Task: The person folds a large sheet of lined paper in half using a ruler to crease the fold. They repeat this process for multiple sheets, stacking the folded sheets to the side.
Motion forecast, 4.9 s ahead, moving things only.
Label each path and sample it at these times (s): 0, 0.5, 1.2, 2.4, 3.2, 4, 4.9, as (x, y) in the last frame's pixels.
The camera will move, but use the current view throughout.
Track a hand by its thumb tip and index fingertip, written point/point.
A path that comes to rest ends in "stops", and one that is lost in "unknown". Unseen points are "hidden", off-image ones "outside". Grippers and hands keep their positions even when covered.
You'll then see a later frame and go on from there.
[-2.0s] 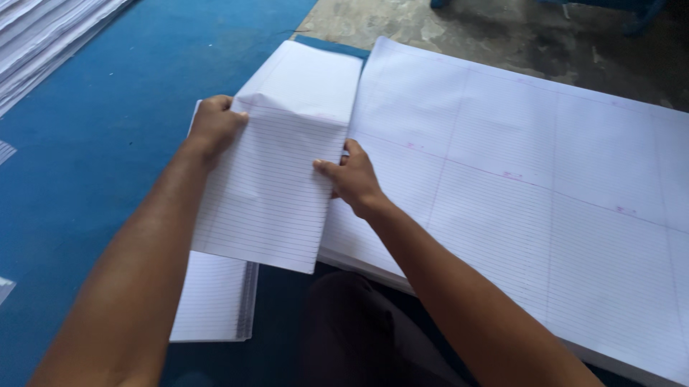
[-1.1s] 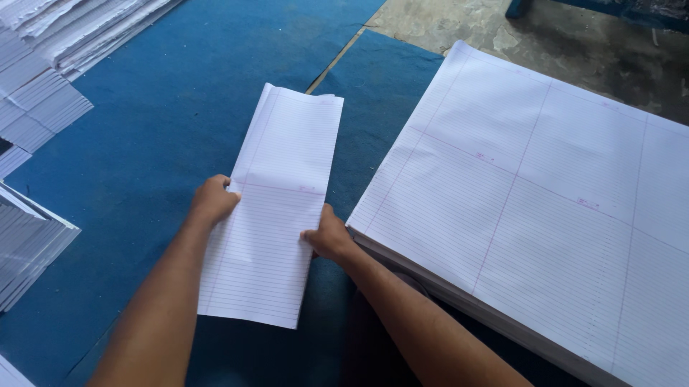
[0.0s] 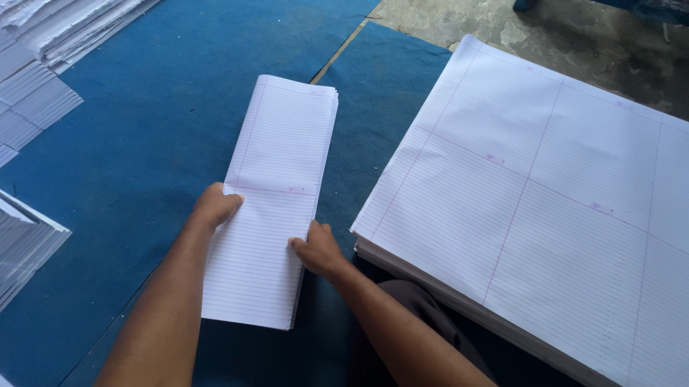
narrow folded lined paper bundle: (271, 199) (277, 199) (286, 185) stops
bunch of large lined paper sheets: (571, 210) (571, 210) (571, 210) (571, 210) (646, 247) (674, 256) (655, 249)
left hand: (242, 195)/(230, 186) (251, 195)/(226, 184) (331, 141)/(319, 118) (677, 310)/(687, 277) outside outside outside
right hand: (291, 239)/(306, 229) (288, 242)/(319, 218) (337, 200)/(344, 161) outside outside outside outside

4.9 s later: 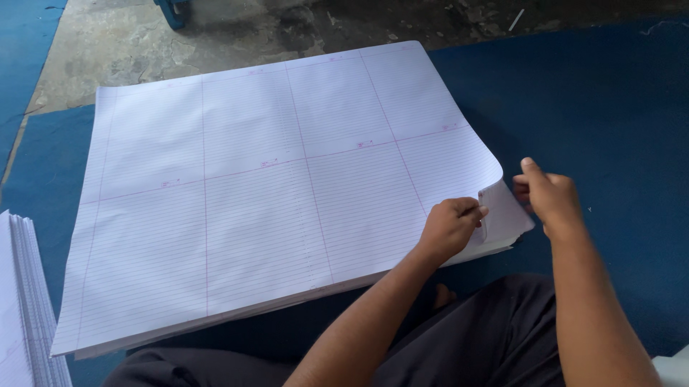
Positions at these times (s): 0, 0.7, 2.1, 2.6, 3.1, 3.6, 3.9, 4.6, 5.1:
left hand: (485, 208)/(483, 213) (472, 210)/(473, 194) (418, 118)/(417, 128) (413, 107)/(412, 115) (459, 111)/(420, 107) (449, 118)/(416, 105) (445, 123)/(436, 105) (460, 119)/(439, 113) (452, 124)/(443, 117)
right hand: (524, 162)/(516, 180) (521, 218)/(518, 231) (506, 234)/(515, 235) (510, 240)/(515, 237) (507, 239)/(515, 237) (506, 239)/(511, 235) stops

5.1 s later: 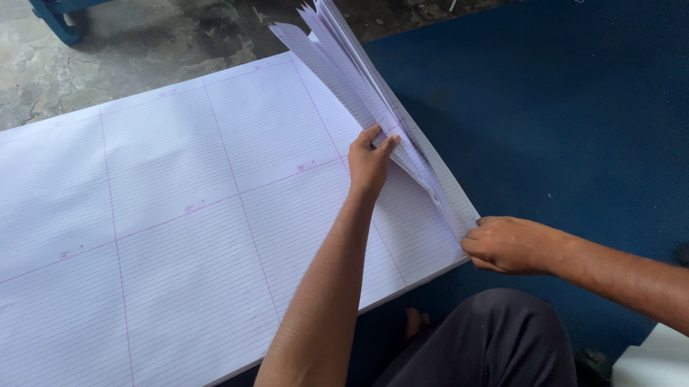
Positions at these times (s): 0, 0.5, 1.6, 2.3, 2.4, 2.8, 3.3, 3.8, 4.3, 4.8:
bunch of large lined paper sheets: (239, 195) (239, 196) (240, 196) (241, 195) (241, 195) (241, 197) (239, 201) (237, 201) (239, 210) (215, 227)
left hand: (395, 137)/(386, 127) (392, 132)/(391, 125) (393, 136)/(392, 142) (398, 123)/(351, 113) (397, 122)/(357, 114) (446, 286)/(434, 201) (421, 302)/(418, 214) (421, 201)/(408, 203) (315, 131)/(313, 140) (186, 197)/(187, 196)
right hand: (469, 261)/(474, 257) (468, 259)/(475, 256) (469, 260)/(481, 250) (432, 160)/(437, 168) (434, 161)/(437, 169) (440, 163)/(441, 169) (443, 165)/(441, 176) (429, 153)/(438, 165) (318, 178)/(330, 174) (249, 208)/(255, 192)

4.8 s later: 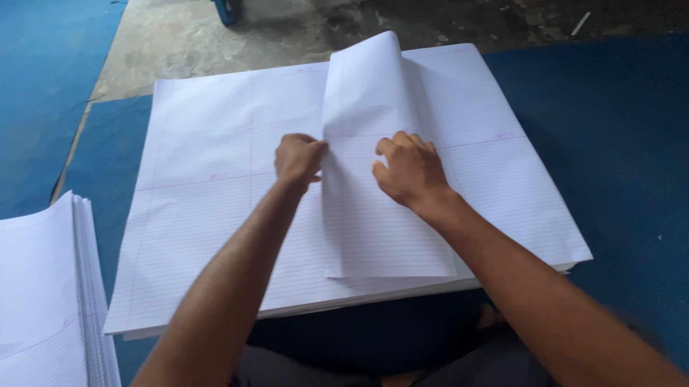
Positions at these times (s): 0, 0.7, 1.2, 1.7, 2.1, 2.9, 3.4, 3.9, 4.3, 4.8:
bunch of large lined paper sheets: (339, 177) (258, 181) (237, 184) (224, 185) (223, 184) (222, 184) (223, 185) (232, 184) (237, 182) (241, 182)
left hand: (322, 149)/(319, 150) (199, 185)/(194, 186) (145, 197)/(140, 197) (126, 199)/(123, 201) (124, 200)/(121, 202) (123, 203)/(121, 203) (122, 199)/(122, 188) (187, 217)/(157, 199) (190, 212)/(210, 170) (239, 216)/(217, 175)
right hand: (377, 165)/(381, 155) (322, 179)/(347, 141) (295, 183)/(324, 140) (280, 184)/(307, 142) (278, 183)/(305, 142) (297, 171)/(314, 139) (290, 175)/(300, 146) (336, 162)/(350, 143) (482, 147)/(490, 142) (581, 210)/(580, 202)

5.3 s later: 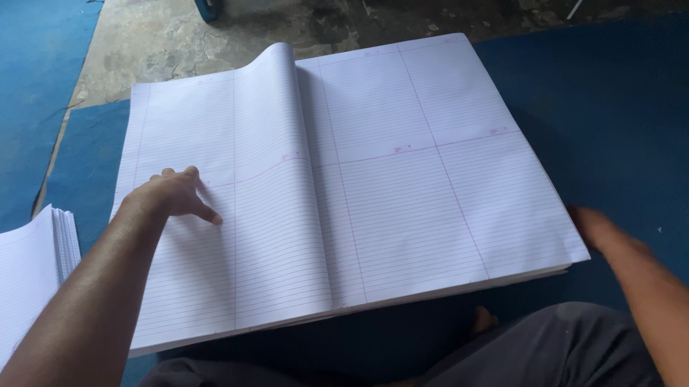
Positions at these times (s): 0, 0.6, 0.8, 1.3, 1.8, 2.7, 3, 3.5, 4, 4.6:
bunch of large lined paper sheets: (224, 190) (220, 190) (218, 192) (214, 193) (210, 193) (213, 190) (214, 186) (214, 180) (214, 176) (212, 182)
short dark ruler: hidden (590, 190) (553, 148) (347, 160) (292, 238) (303, 151) (302, 120) (298, 82) (291, 63) (289, 87)
left hand: (222, 227)/(196, 178) (220, 227)/(195, 179) (217, 226)/(192, 182) (215, 222)/(187, 185) (212, 224)/(185, 187) (213, 221)/(186, 183) (214, 219)/(187, 182) stops
right hand: (556, 216)/(557, 214) (585, 196)/(603, 173) (555, 156)/(566, 126) (365, 173)/(341, 152) (308, 238)/(287, 242) (320, 164)/(301, 158) (320, 133)/(301, 125) (308, 94)/(297, 84) (299, 73)/(294, 65) (304, 97)/(293, 90)

